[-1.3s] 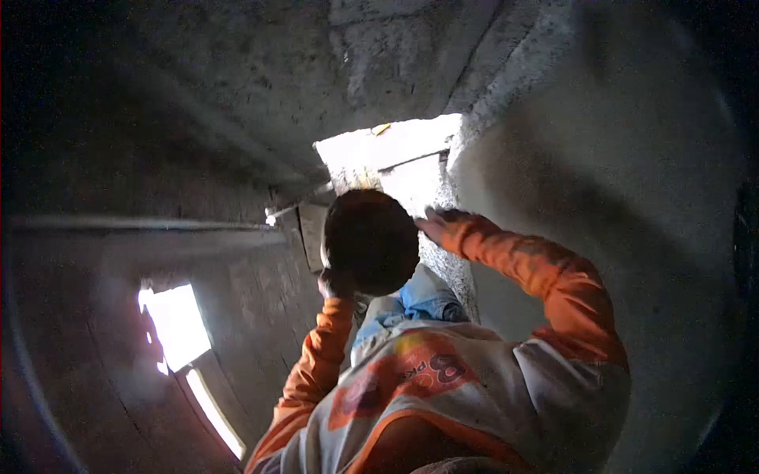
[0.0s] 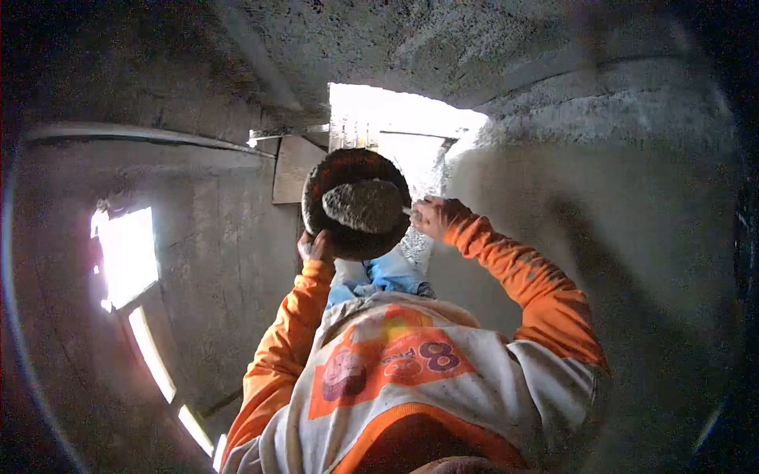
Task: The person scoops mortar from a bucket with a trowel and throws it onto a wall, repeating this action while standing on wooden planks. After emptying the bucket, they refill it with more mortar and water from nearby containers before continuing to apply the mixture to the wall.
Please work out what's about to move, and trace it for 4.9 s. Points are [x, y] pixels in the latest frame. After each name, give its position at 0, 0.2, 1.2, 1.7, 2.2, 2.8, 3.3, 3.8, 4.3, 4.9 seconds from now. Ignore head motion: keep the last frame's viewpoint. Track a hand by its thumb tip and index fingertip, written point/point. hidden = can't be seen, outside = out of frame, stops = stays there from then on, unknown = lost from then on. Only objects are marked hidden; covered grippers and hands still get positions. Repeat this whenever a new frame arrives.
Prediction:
round mortar bucket: [356, 206] [350, 206] [367, 196] [359, 201] [349, 200] [357, 201] [341, 232] [334, 198] [316, 219] [352, 190]
metal masonry trowel: [366, 206] [375, 183] [376, 204] [375, 193] [543, 30] hidden hidden [356, 173] [469, 128] hidden
left hand: [326, 233]/[326, 227] [322, 231]/[320, 221] [351, 210]/[345, 199] [326, 225]/[324, 218] [319, 229]/[315, 215] [314, 209]/[314, 179] [327, 231]/[317, 205] [279, 239]/[279, 230] [282, 250]/[275, 241] [310, 212]/[306, 202]
right hand: [415, 220]/[422, 211] [429, 169]/[431, 170] [401, 215]/[397, 201] [432, 214]/[444, 203] [541, 53]/[537, 62] [419, 222]/[404, 215] [371, 240]/[354, 222] [420, 204]/[430, 182] [480, 132]/[487, 133] [413, 188]/[406, 169]

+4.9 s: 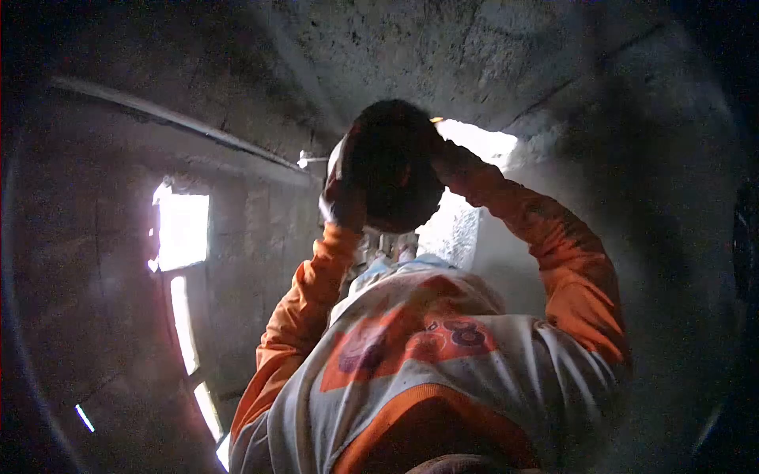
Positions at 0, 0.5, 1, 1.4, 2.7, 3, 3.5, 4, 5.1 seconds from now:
round mortar bucket: [388, 166] [380, 161] [366, 150] [373, 146] [382, 198] [382, 185] [381, 165] [381, 159] [367, 211]
metal masonry trowel: hidden hidden hidden [406, 154] [420, 165] [540, 19] hidden hidden [406, 188]
left hand: [354, 181]/[352, 175] [343, 184]/[332, 161] [340, 177]/[319, 155] [332, 170]/[305, 148] [352, 218]/[350, 204] [351, 208]/[350, 194] [352, 179]/[345, 163] [348, 185]/[332, 163] [336, 233]/[333, 224]
right hand: [439, 175]/[433, 159] [416, 198]/[405, 177] [401, 180]/[394, 156] [427, 177]/[419, 152] [484, 159]/[482, 161] [559, 54]/[560, 57] [429, 198]/[409, 183] [427, 167]/[414, 143] [465, 202]/[473, 193]

